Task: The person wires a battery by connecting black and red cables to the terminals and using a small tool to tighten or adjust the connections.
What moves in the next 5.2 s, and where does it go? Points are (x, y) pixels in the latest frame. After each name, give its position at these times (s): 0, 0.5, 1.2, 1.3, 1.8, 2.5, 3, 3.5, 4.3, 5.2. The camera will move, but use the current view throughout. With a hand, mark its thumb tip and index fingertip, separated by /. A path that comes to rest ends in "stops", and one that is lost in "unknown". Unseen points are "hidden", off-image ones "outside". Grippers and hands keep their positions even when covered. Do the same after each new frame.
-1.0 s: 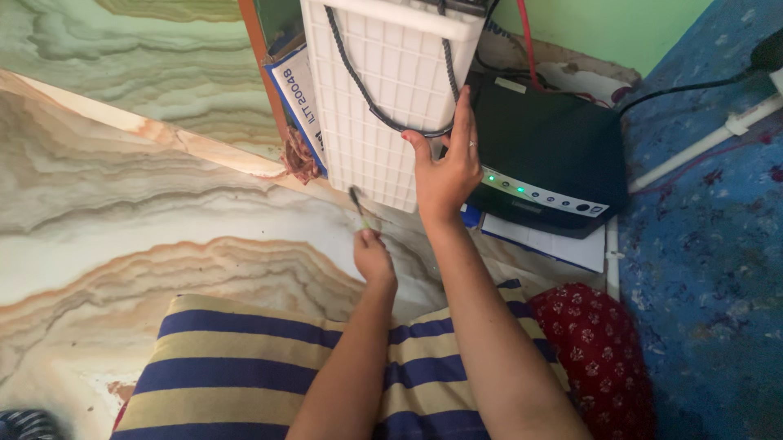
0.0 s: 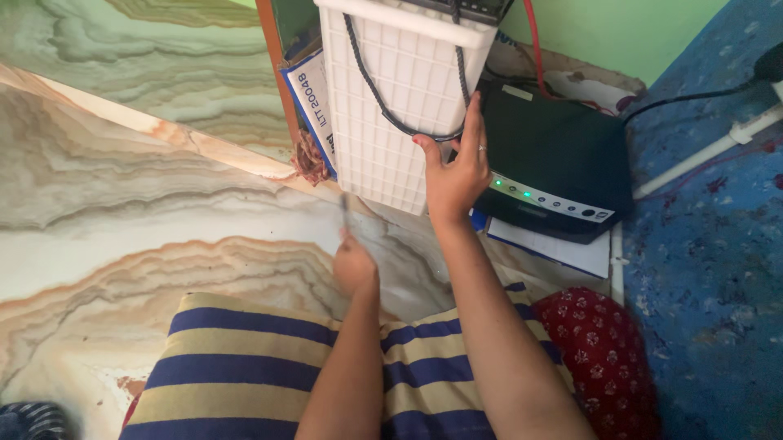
green and black toothbrush: (346, 221) (366, 244) (351, 217) (374, 209) (358, 228) (364, 249) (366, 128) (331, 140) (338, 128) (323, 106)
left hand: (353, 229)/(362, 243) (366, 246)/(364, 269) (356, 223)/(362, 245) (362, 216)/(367, 236) (361, 233)/(357, 258) (362, 242)/(362, 264) (365, 154)/(379, 161) (347, 167)/(367, 175) (341, 139)/(345, 147) (325, 124)/(330, 128)

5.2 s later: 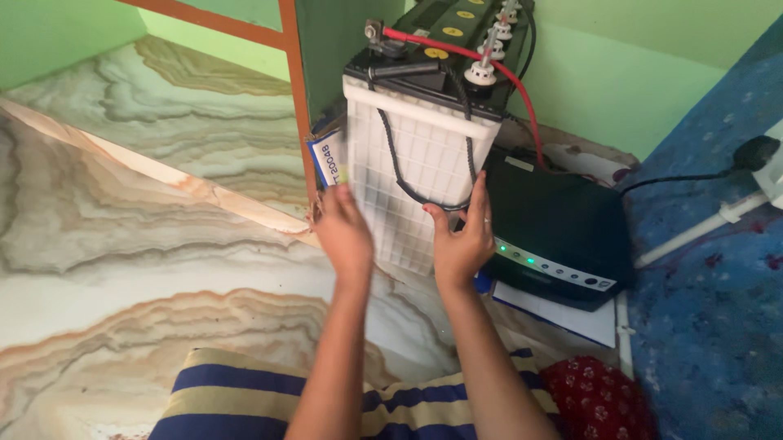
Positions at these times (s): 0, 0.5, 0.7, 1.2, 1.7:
green and black toothbrush: (341, 169) (401, 170) (355, 160) (373, 170) (396, 173)
left hand: (343, 186)/(346, 188) (395, 188)/(388, 196) (353, 178)/(351, 194) (374, 187)/(375, 191) (394, 191)/(393, 198)

